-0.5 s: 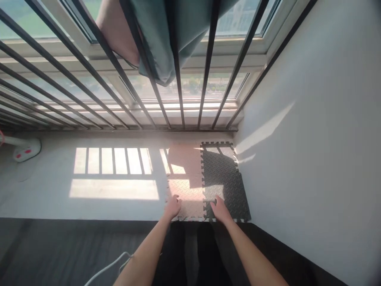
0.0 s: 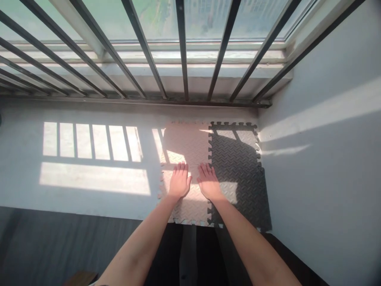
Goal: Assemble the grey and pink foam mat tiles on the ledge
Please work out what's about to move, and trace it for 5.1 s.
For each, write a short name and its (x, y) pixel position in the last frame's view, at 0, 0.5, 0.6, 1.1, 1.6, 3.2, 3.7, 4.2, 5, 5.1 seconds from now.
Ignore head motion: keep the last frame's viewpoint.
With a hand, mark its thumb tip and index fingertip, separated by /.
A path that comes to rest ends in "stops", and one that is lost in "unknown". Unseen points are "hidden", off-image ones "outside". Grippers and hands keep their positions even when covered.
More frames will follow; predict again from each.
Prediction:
pink foam mat tile: (186, 143) (186, 143) (186, 143) (185, 143) (186, 141) (168, 123) (130, 143) (104, 157) stops
left hand: (189, 176)/(188, 165) (205, 130)/(204, 123) (209, 129)/(205, 123) (208, 134)/(206, 126) (207, 133)/(206, 120) (181, 150)/(177, 152) unknown
right hand: (199, 178)/(197, 166) (208, 173)/(211, 160) (208, 173)/(211, 161) (209, 173)/(211, 161) (209, 172)/(212, 160) (200, 176)/(215, 166) stops

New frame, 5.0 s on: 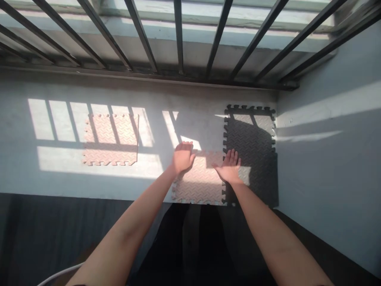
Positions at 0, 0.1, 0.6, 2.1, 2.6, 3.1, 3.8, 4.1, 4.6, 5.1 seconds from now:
pink foam mat tile: (199, 177) (199, 177) (195, 175) (101, 141) (104, 142) stops
grey foam mat tile: (251, 130) (251, 130) (251, 130) (251, 130) (251, 130) (251, 130) (251, 130) (249, 128) (261, 127) (278, 135)
left hand: (192, 154)/(192, 142) (210, 161)/(210, 151) (218, 164)/(217, 152) (96, 149)/(99, 150) unknown
right hand: (214, 162)/(229, 150) (214, 162)/(228, 150) (226, 178)/(232, 156) (229, 175)/(237, 157) (228, 176)/(236, 157) (228, 174)/(235, 158) (244, 171)/(253, 164) stops

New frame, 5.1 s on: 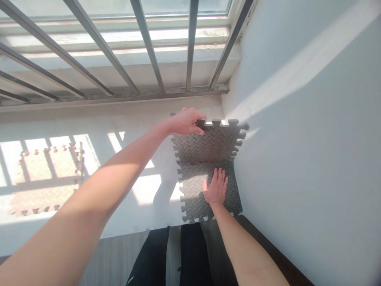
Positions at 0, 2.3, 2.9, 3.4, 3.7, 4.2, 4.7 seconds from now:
grey foam mat tile: (208, 141) (47, 174) (38, 177) (38, 177) (38, 177) (38, 177) hidden
grey foam mat tile: (210, 191) (210, 191) (210, 191) (208, 189) (210, 187) (147, 193) (36, 177)
left hand: (203, 132)/(201, 127) (24, 170)/(0, 170) (168, 187)/(172, 182) (187, 189)/(179, 187) unknown
right hand: (206, 180)/(216, 169) (205, 177)/(219, 168) (209, 180)/(218, 170) (221, 192)/(237, 190) (223, 192)/(236, 189) (169, 199)/(173, 192) (62, 183)/(72, 179)

